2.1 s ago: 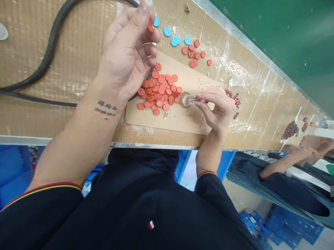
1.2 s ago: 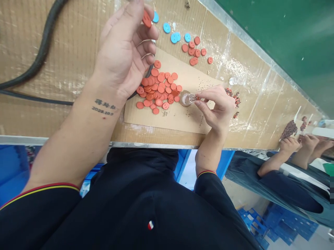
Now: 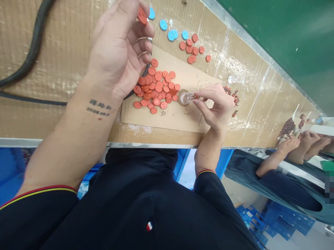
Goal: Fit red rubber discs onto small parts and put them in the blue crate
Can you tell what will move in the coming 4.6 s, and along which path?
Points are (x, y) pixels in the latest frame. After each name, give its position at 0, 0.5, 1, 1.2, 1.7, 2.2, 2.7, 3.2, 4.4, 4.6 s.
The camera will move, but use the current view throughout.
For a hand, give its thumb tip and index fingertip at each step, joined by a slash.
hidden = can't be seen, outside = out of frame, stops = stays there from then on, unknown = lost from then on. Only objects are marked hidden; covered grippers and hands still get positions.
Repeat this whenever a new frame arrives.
red rubber disc: (142, 16) (142, 18) (142, 18) (142, 19) (142, 17) (140, 17) (140, 16) (141, 17) (140, 16) (148, 19)
small red and black pronged part: (194, 97) (228, 100) (234, 105) (235, 105) (221, 92) (212, 96) (211, 96) (222, 92) (226, 89) (240, 90)
right hand: (192, 98)/(189, 98) (224, 106)/(227, 97) (235, 111)/(242, 101) (235, 111)/(241, 102) (216, 92)/(217, 88) (212, 97)/(209, 94) (209, 96)/(208, 94) (217, 93)/(218, 92) (222, 92)/(224, 91) (237, 92)/(236, 89)

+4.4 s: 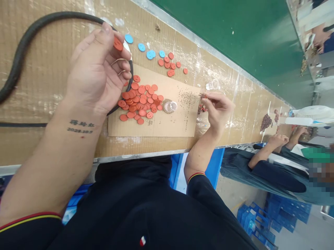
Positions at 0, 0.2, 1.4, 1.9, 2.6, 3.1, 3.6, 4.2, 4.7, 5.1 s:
red rubber disc: (118, 44) (124, 48) (179, 105) (180, 105) (182, 107) (183, 106) (182, 109) stops
small red and black pronged part: (204, 96) (215, 96) (203, 107) (202, 109) (199, 109) (196, 110) (196, 114) (193, 113) (188, 112) (187, 112)
left hand: (112, 20)/(121, 41) (129, 26)/(125, 42) (186, 114)/(180, 100) (186, 113)/(180, 101) (185, 116)/(182, 103) (187, 110)/(180, 104) (187, 116)/(181, 104) stops
right hand: (202, 98)/(203, 97) (212, 98)/(211, 95) (204, 112)/(201, 107) (202, 115)/(207, 109) (197, 114)/(204, 108) (194, 117)/(201, 108) (188, 119)/(201, 114) (183, 119)/(193, 113) (180, 120)/(187, 113) (181, 118)/(185, 113)

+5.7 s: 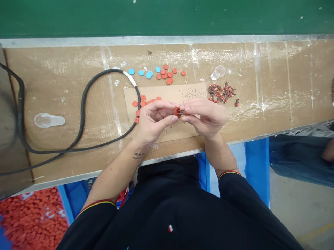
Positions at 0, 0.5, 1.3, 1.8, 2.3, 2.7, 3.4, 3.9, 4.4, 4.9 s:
red rubber disc: (177, 111) (176, 111) (178, 114) (178, 117) (178, 115) (179, 115) (181, 116) (183, 117) (184, 117) (181, 115)
small red and black pronged part: (183, 112) (182, 112) (183, 114) (184, 117) (184, 117) (184, 116) (187, 117) (190, 119) (192, 119) (190, 116)
left hand: (180, 120)/(174, 110) (180, 120)/(173, 109) (182, 123)/(174, 116) (181, 126)/(173, 120) (181, 123)/(174, 118) (180, 126)/(175, 118) (176, 128)/(177, 118) (176, 128)/(180, 118) (176, 128)/(182, 119) (172, 126)/(178, 118)
right hand: (179, 121)/(182, 113) (178, 121)/(181, 114) (179, 123)/(184, 116) (179, 127)/(185, 124) (180, 125)/(183, 123) (180, 126)/(186, 121) (181, 127)/(187, 120) (180, 128)/(190, 121) (178, 133)/(192, 122) (179, 123)/(188, 119)

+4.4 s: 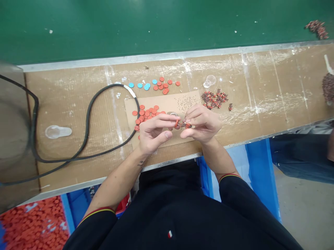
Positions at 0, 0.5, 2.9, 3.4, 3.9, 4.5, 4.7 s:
right hand: (173, 138)/(185, 127) (173, 129)/(182, 125) (225, 137)/(227, 133) (225, 136)/(226, 133) (243, 143)/(247, 141) (227, 106)/(227, 108) (226, 106)/(228, 106)

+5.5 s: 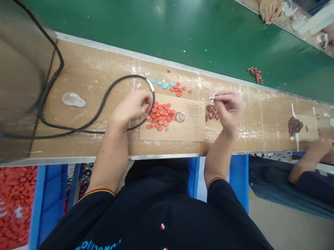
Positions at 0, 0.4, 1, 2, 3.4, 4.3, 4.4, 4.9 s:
red rubber disc: (148, 110) (153, 86) (149, 81) (147, 77) (129, 72) (148, 82) stops
small red and black pronged part: (214, 100) (198, 107) (193, 112) (200, 102) (197, 109) (194, 108) (194, 109) (199, 107)
left hand: (147, 105)/(150, 107) (155, 86)/(151, 82) (151, 83)/(147, 77) (152, 79)/(144, 75) (126, 64)/(125, 69) (151, 78)/(143, 79) (152, 79)/(144, 79) (150, 83)/(143, 79)
right hand: (220, 98)/(219, 98) (200, 108)/(196, 109) (191, 112)/(189, 111) (200, 102)/(198, 100) (194, 110)/(191, 110) (193, 111)/(193, 109) (193, 111)/(193, 110) (197, 109)/(197, 104)

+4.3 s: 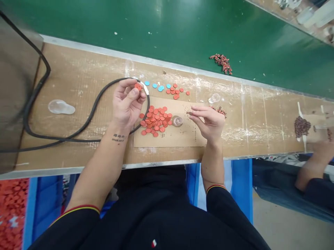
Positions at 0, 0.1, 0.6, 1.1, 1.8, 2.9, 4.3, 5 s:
small red and black pronged part: (190, 113) (190, 114) (196, 111) (190, 119) (183, 122) (183, 122) (183, 122) (193, 119)
right hand: (189, 116)/(189, 114) (189, 116)/(189, 115) (193, 113)/(193, 108) (185, 121)/(184, 119) (181, 126)/(181, 124) (182, 125)/(181, 125) (182, 124)/(183, 125) (190, 122)/(195, 122)

